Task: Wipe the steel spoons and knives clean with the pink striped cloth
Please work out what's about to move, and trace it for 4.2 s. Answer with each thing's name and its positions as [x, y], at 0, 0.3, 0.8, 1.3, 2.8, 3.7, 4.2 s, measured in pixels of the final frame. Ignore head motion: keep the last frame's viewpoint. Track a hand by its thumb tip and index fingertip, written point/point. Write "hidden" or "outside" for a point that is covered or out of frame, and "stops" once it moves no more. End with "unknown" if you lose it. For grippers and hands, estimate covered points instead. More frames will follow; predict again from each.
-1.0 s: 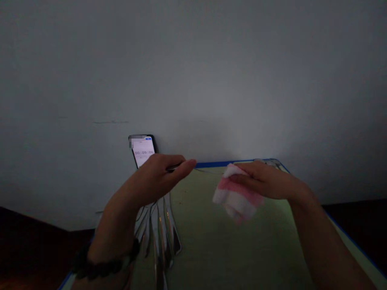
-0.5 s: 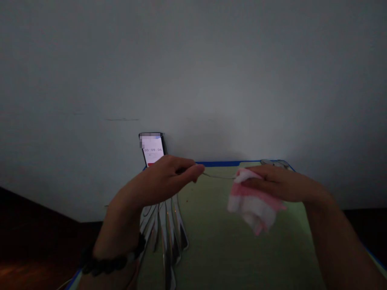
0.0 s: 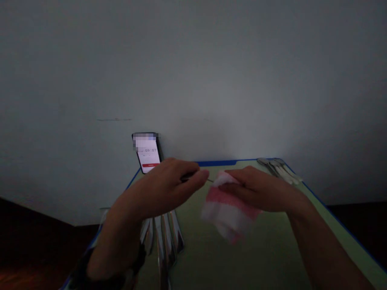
pink and white striped cloth: [229, 209] [223, 211] [241, 196] [248, 214] [255, 154] [219, 161] [223, 160]
large steel spoon: [210, 180] [207, 181] [201, 171] [217, 176] [208, 170] [207, 204] [200, 198]
left hand: [209, 174]/[194, 192] [205, 176]/[192, 193] [184, 162]/[173, 183] [206, 194]/[212, 153] [217, 161]/[212, 184] [222, 188]/[219, 198] [218, 178]/[215, 196]
right hand: [225, 187]/[224, 195] [219, 188]/[217, 196] [238, 178]/[236, 187] [232, 185]/[232, 195] [262, 134]/[246, 136] [226, 151]/[220, 151] [234, 151]/[228, 153]

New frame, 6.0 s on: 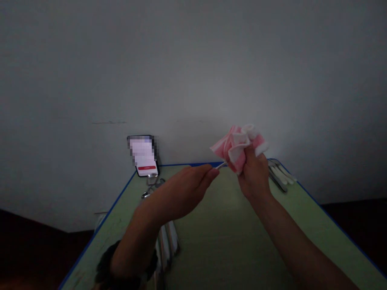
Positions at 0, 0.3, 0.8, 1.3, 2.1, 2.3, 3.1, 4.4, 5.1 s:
pink and white striped cloth: [238, 147] [239, 147] [232, 151] [247, 147] [198, 195] [199, 201] [209, 201] [216, 198] [217, 198]
large steel spoon: [223, 165] [212, 166] [216, 164] [235, 161] [188, 160] [178, 172] [198, 177] [273, 170] [271, 169]
left hand: [220, 174]/[210, 190] [201, 176]/[188, 196] [213, 170]/[206, 187] [212, 189]/[218, 198] [151, 122]/[177, 122] [136, 132]/[143, 141] [168, 149]/[169, 159] [246, 216]/[250, 199] [250, 217]/[250, 199]
right hand: [252, 142]/[240, 143] [246, 143]/[239, 144] [241, 144]/[235, 152] [236, 154]/[235, 159] [197, 179]/[193, 189] [195, 189]/[193, 196] [208, 192]/[208, 192] [279, 167]/[279, 171] [271, 173]/[274, 174]

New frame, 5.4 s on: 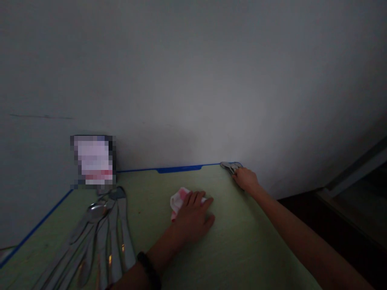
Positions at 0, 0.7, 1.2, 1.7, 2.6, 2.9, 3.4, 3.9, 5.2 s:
pink and white striped cloth: [181, 202] [181, 201] [180, 200] [173, 206] [171, 203] [171, 199] [172, 200] [191, 184] [178, 208]
large steel spoon: [233, 172] [232, 172] [230, 169] [236, 180] stops
small steel spoon: [92, 233] [92, 233] [92, 233] [92, 233] [103, 226] [99, 221] [133, 242] [152, 221] [149, 217]
left hand: [213, 217]/[213, 200] [213, 217]/[214, 200] [208, 218]/[211, 199] [117, 207]/[104, 214] [109, 215]/[104, 211] [118, 190]/[117, 197] [152, 209]/[147, 214] [164, 208]/[162, 195] [166, 197]/[168, 197]
right hand: [234, 175]/[236, 176] [233, 174]/[237, 176] [231, 173]/[233, 169] [175, 213]/[174, 198] [171, 217]/[174, 195] [178, 209]/[175, 197] [177, 210]/[174, 198] [200, 186]/[196, 187] [179, 211]/[175, 193]

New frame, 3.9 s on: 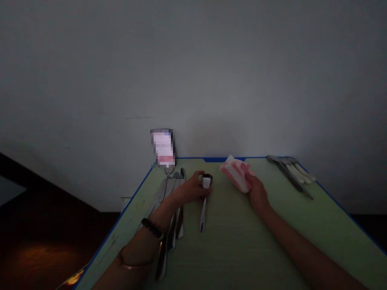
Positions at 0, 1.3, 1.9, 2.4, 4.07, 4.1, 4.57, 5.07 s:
pink and white striped cloth: [236, 173] [225, 193] [232, 188] [229, 191] [234, 194] [234, 194] [238, 195] [231, 191]
small steel spoon: [205, 199] [203, 195] [203, 195] [202, 193] [215, 206] [215, 206] [215, 201] [206, 183]
left hand: [213, 190]/[210, 179] [215, 181]/[215, 181] [215, 182]/[218, 180] [212, 180]/[215, 179] [215, 214]/[221, 217] [215, 215]/[220, 218] [220, 219]/[222, 214] [212, 185]/[209, 191]
right hand: [246, 176]/[241, 176] [227, 196]/[223, 178] [234, 177]/[231, 182] [241, 170]/[239, 170] [246, 168]/[240, 169] [246, 168]/[240, 168] [252, 164]/[240, 166] [247, 168]/[245, 162]

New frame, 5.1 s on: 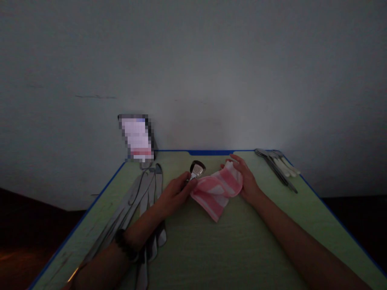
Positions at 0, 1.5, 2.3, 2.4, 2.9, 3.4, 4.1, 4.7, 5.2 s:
pink and white striped cloth: [218, 188] [228, 195] [225, 193] [226, 191] [204, 182] [216, 192] [218, 188] stops
small steel spoon: [189, 182] [195, 185] [199, 188] [200, 188] [201, 189] [201, 191] [204, 186] stops
left hand: [197, 183]/[193, 190] [201, 192]/[201, 190] unknown
right hand: [236, 163]/[234, 156] [248, 182]/[244, 167] [234, 178]/[237, 172] [236, 172]/[239, 171] [213, 193]/[209, 188] [209, 191]/[210, 188] [216, 183]/[213, 172] [220, 172]/[222, 186] [217, 182]/[217, 180]

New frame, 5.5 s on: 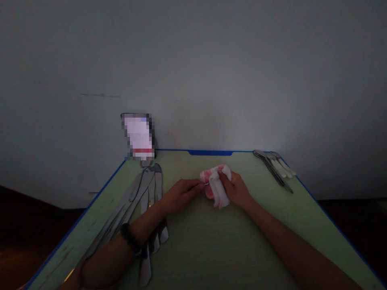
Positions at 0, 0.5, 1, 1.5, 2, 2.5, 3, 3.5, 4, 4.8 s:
pink and white striped cloth: [216, 185] [213, 183] [220, 175] [221, 175] [218, 178] [221, 176] [215, 184] [227, 206] [243, 199] [244, 200]
small steel spoon: [205, 184] [208, 181] [211, 178] [210, 184] [212, 184] [220, 176] [218, 169] [213, 193] [216, 186] [217, 187]
left hand: [205, 187]/[205, 195] [203, 183]/[203, 191] [202, 186]/[201, 196] [203, 193]/[194, 202] [207, 195]/[204, 202] [205, 195]/[201, 203] [205, 186]/[203, 189] [201, 178]/[207, 182] [198, 175]/[202, 180] [198, 176]/[202, 180]
right hand: [220, 173]/[219, 182] [218, 172]/[213, 177] [226, 165]/[222, 168] [230, 165]/[225, 170] [226, 167]/[218, 175] [226, 166]/[222, 171] [219, 172]/[215, 180] [216, 200]/[220, 203] [231, 186]/[235, 193] [231, 192]/[231, 198]

